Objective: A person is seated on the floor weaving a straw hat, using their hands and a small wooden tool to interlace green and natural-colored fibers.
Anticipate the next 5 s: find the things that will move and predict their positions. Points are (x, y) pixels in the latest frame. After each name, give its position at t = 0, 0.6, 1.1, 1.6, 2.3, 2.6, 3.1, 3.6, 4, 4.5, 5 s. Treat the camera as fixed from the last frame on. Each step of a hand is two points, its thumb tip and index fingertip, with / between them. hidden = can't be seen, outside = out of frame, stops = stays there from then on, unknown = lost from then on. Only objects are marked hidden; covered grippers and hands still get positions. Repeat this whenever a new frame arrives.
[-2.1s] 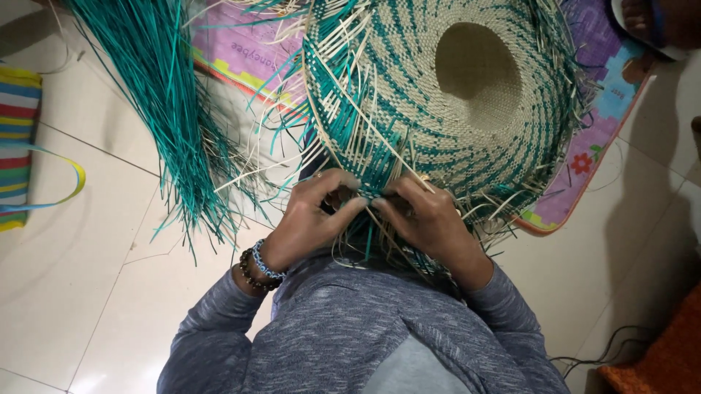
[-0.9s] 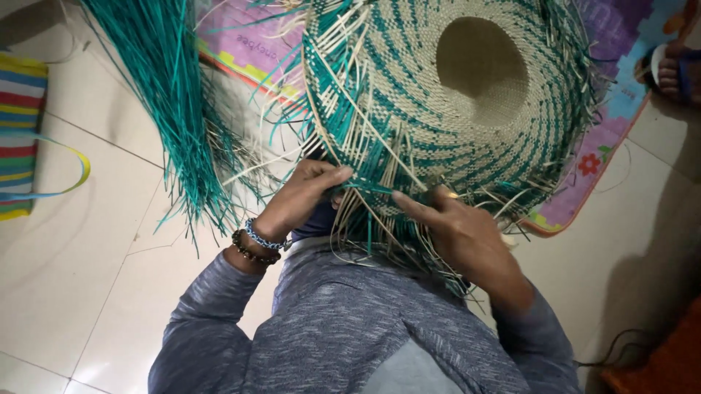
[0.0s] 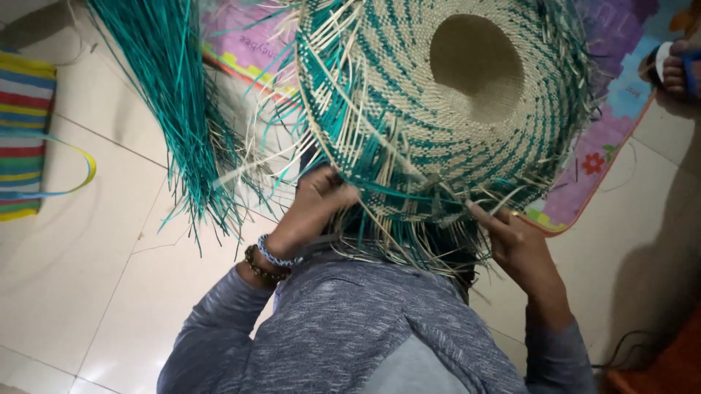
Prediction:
green and natural woven straw hat: (447, 88) (461, 88) (438, 71) (459, 69) (455, 91) (474, 91) (462, 93) (461, 88) (461, 93) (462, 82) (462, 80)
small wooden-handled awl: hidden hidden hidden (614, 264) hidden hidden hidden hidden (424, 207) hidden hidden
left hand: (352, 188)/(347, 186) (359, 183)/(340, 193) (368, 224)/(367, 195) (396, 212)/(395, 171) (308, 60)/(323, 46) (296, 114)/(294, 107) (287, 135)/(300, 131) (326, 176)/(350, 182) (287, 161)/(305, 159) (356, 149)/(354, 147) (357, 149)/(355, 149)
right hand: (493, 226)/(467, 207) (524, 214)/(528, 200) (501, 243)/(502, 219) (535, 242)/(529, 234) (356, 215)/(358, 210) (362, 207)/(363, 202) (360, 215)/(358, 211) (359, 218)/(357, 212) (362, 188)/(363, 189) (377, 156)/(377, 149) (365, 164)/(361, 153)

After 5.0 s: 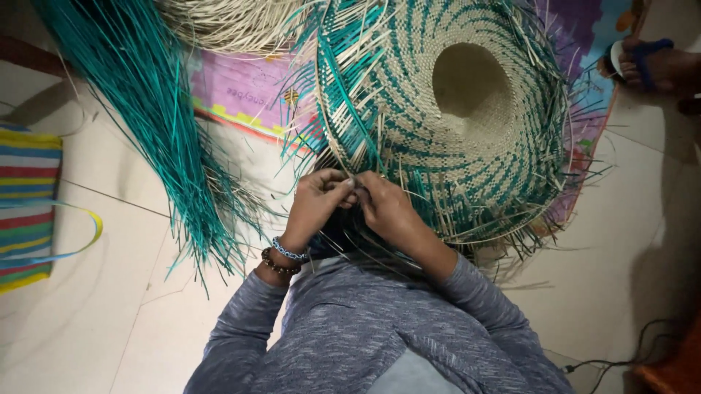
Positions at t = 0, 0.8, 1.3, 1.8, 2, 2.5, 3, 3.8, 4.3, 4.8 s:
green and natural woven straw hat: (447, 109) (444, 115) (449, 113) (457, 113) (457, 111) (456, 115) (455, 112) (454, 113) (444, 88) (441, 84)
small wooden-handled awl: hidden hidden (443, 237) (441, 223) (432, 224) (427, 229) (420, 229) (413, 222) (409, 218) (398, 214)
left hand: (350, 181)/(348, 179) (352, 182)/(349, 185) (346, 186)/(345, 188) (353, 186)/(351, 186) (356, 190)/(354, 189) (360, 189)/(358, 194) (352, 173)/(344, 177) (342, 176)/(340, 177) (336, 168)/(339, 172) (326, 171)/(325, 176)
right hand: (358, 196)/(354, 185) (439, 231)/(436, 222) (383, 215)/(379, 205) (379, 205)/(378, 190) (372, 210)/(369, 201) (370, 215)/(368, 200) (367, 213)/(363, 197) (364, 216)/(356, 201) (361, 204)/(356, 193) (352, 204)/(353, 201)

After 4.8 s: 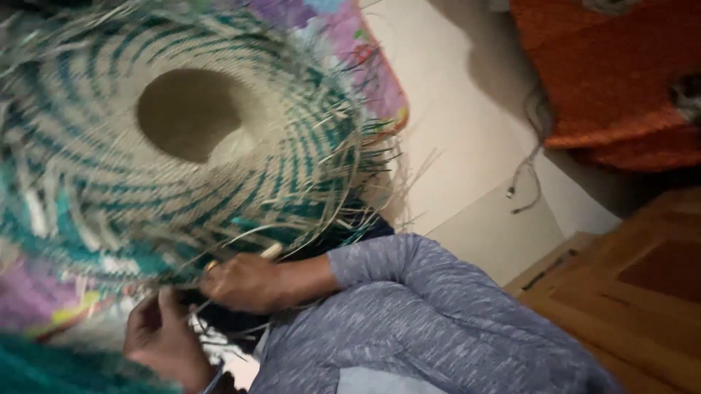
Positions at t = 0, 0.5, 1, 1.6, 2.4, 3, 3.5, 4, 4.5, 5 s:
green and natural woven straw hat: (181, 137) (213, 152) (186, 169) (202, 172) (190, 183) (156, 219) (171, 216) (181, 205) (187, 196) (182, 195)
left hand: (164, 296)/(170, 298) (173, 295)/(158, 298) (168, 290)/(153, 293) (171, 282)/(156, 287) (184, 296)/(181, 291) (185, 323)/(183, 336) (191, 327)/(199, 332) (188, 314)/(198, 314) (186, 301)/(202, 310) (185, 299)/(197, 315)
right hand: (222, 290)/(221, 285) (229, 284)/(231, 280) (220, 295)/(215, 291) (231, 286)/(199, 286) (238, 296)/(198, 299) (225, 334)/(192, 339) (239, 318)/(204, 320) (242, 307)/(205, 310) (244, 298)/(206, 298) (245, 289)/(220, 279)

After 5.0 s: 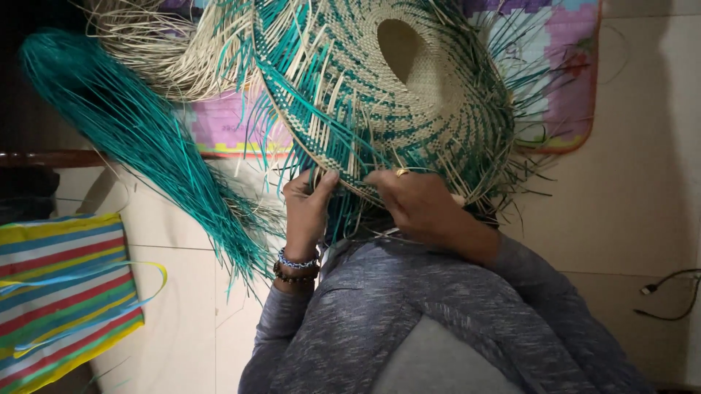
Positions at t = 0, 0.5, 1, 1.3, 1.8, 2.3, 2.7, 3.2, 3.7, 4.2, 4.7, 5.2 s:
green and natural woven straw hat: (386, 82) (383, 83) (386, 84) (383, 84) (373, 91) (370, 94) (367, 93) (365, 94) (365, 100) (360, 100) stops
small wooden-handled awl: hidden (449, 201) (457, 197) (446, 191) (440, 193) (448, 202) (455, 206) (459, 210) (437, 197) (434, 200) (430, 202) (427, 205)
left hand: (334, 172)/(335, 191) (335, 173)/(335, 193) (346, 182)/(345, 192) (345, 182)/(346, 194) (339, 186)/(343, 201) (343, 199)/(340, 206) (340, 201)/(342, 203) (346, 204)/(345, 204) (346, 204)/(346, 207) (354, 207)/(348, 219) (349, 208)/(342, 219) (326, 258)/(319, 244)
right hand: (383, 193)/(367, 174) (378, 189)/(350, 178) (382, 189)/(356, 178) (377, 188)/(360, 186) (370, 191)/(359, 191) (378, 199)/(356, 190) (382, 206)/(354, 195) (382, 207)/(352, 195) (379, 204)/(356, 198) (371, 198)/(363, 196) (359, 226)/(376, 215) (355, 215)/(370, 216)

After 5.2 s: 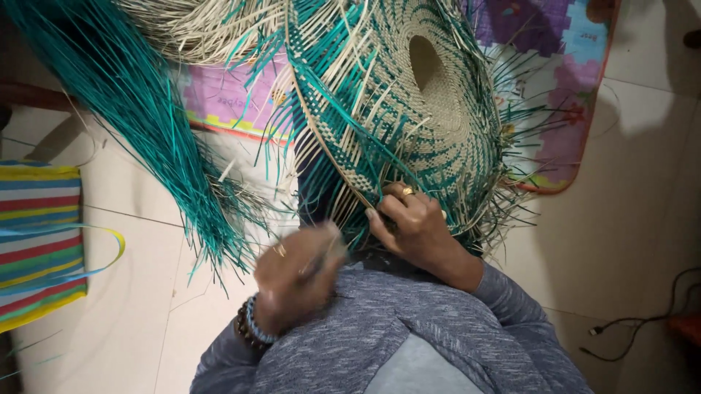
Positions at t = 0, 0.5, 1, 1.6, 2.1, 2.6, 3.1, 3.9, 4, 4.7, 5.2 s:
left hand: (341, 248)/(339, 232) (346, 194)/(347, 188) (350, 209)/(355, 201) (329, 270)/(326, 257) (336, 203)/(342, 198) (329, 199)/(336, 190) (330, 197)/(337, 188) (337, 192)/(340, 184) (339, 195)/(341, 186) (341, 191)/(342, 188) (344, 183)/(344, 177)

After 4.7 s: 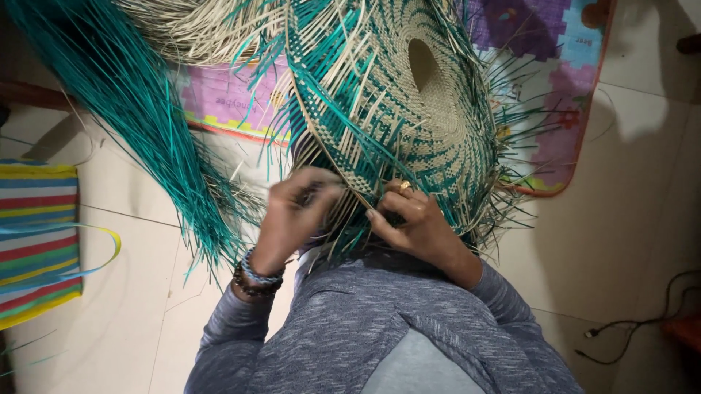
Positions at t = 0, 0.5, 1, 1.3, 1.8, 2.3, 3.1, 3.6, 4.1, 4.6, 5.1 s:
green and natural woven straw hat: (398, 98) (397, 97) (396, 94) (400, 93) (398, 90) (393, 94) (401, 97) (398, 94) (384, 91) (394, 92) (397, 93)
small wooden-handled awl: hidden hidden hidden hidden hidden hidden hidden hidden (452, 223) (434, 209) (433, 206)
left hand: (339, 189)/(340, 186) (342, 181)/(342, 175) (357, 180)/(338, 193) (349, 175)/(333, 197) (342, 174)/(333, 193) (336, 176)/(335, 187) (343, 179)/(334, 185) (332, 172)/(324, 177) (335, 164)/(331, 173) (335, 171)/(333, 179) (330, 173)/(330, 179)
right hand: (366, 209)/(381, 218) (367, 211)/(383, 220) (373, 212)/(390, 218) (377, 202)/(382, 196) (393, 203)/(372, 190) (426, 221)/(400, 201) (472, 221)/(448, 196) (511, 210)/(509, 199) (376, 221)/(370, 201) (364, 214)/(355, 194) (366, 222)/(353, 193)

